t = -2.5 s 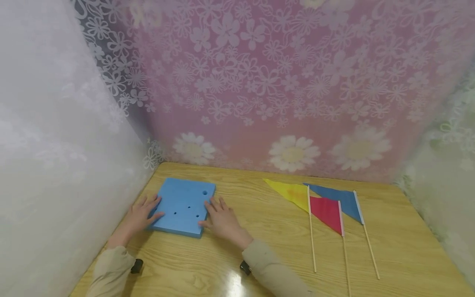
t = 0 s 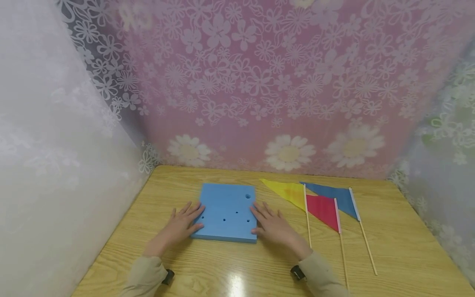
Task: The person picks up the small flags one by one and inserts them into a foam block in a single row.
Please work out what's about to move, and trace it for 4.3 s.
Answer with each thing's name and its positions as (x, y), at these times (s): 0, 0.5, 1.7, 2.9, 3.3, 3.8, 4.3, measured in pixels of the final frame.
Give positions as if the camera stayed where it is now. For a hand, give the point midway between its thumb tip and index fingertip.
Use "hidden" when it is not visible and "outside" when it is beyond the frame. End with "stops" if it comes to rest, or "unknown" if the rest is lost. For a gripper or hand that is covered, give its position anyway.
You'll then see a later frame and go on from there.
blue foam block: (226, 212) (242, 215) (260, 217) stops
yellow flag: (307, 209) (307, 209) (307, 209) (307, 203) (309, 195) (307, 187) (288, 175)
left hand: (209, 215) (224, 218) (241, 221) unknown
right hand: (255, 217) (272, 220) (304, 210) (315, 215) (315, 208) (310, 196) (291, 185)

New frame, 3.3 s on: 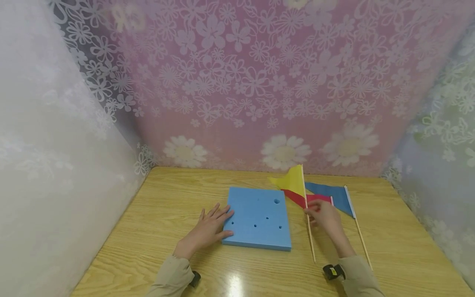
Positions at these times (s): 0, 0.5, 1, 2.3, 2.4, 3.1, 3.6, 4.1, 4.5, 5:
yellow flag: (305, 196) (303, 188) (284, 175) (235, 177) (234, 178) (233, 181) stops
right hand: (311, 208) (306, 197) (287, 186) (237, 186) (236, 187) (235, 192) (234, 194) (234, 194) (235, 193) (252, 189)

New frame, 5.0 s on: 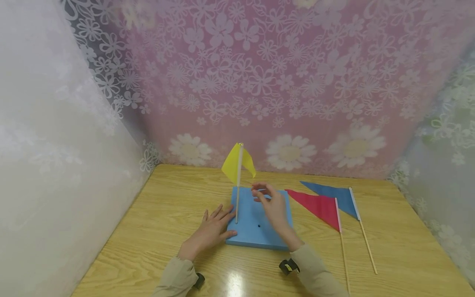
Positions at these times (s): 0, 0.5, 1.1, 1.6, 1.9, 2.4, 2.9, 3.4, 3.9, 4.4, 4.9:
red flag: (339, 228) (339, 228) (339, 228) (339, 228) (340, 228) (341, 224) (347, 215) (345, 214) (334, 199) (307, 181) (281, 175)
right hand: (258, 188) (307, 184) (345, 208) (348, 227) (345, 232) (347, 231) (353, 222) (349, 217) (337, 199) (310, 182) (285, 176)

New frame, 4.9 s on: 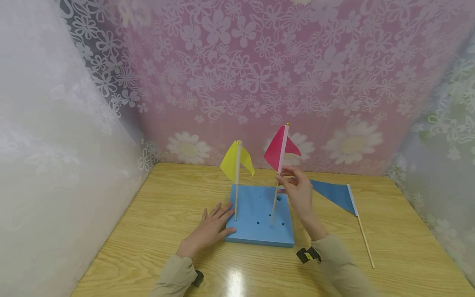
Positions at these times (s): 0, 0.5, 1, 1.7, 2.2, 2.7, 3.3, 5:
red flag: (279, 172) (263, 178) (260, 181) (260, 185) stops
right hand: (283, 173) (267, 180) (263, 184) (263, 188) (263, 189) (265, 188) (299, 183) unknown

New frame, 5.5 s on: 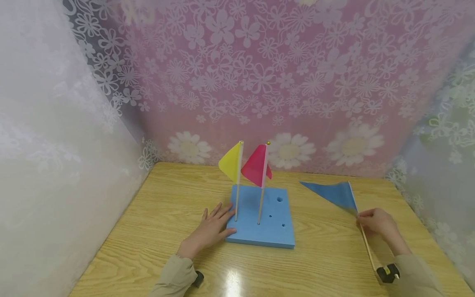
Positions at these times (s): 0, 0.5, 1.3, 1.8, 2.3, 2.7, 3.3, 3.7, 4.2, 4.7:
blue flag: (357, 211) (351, 203) (320, 182) (302, 172) (291, 175) (288, 180) (288, 183) (287, 186) stops
right hand: (363, 217) (357, 205) (324, 183) (306, 177) (295, 179) (293, 184) (293, 187) (291, 191) stops

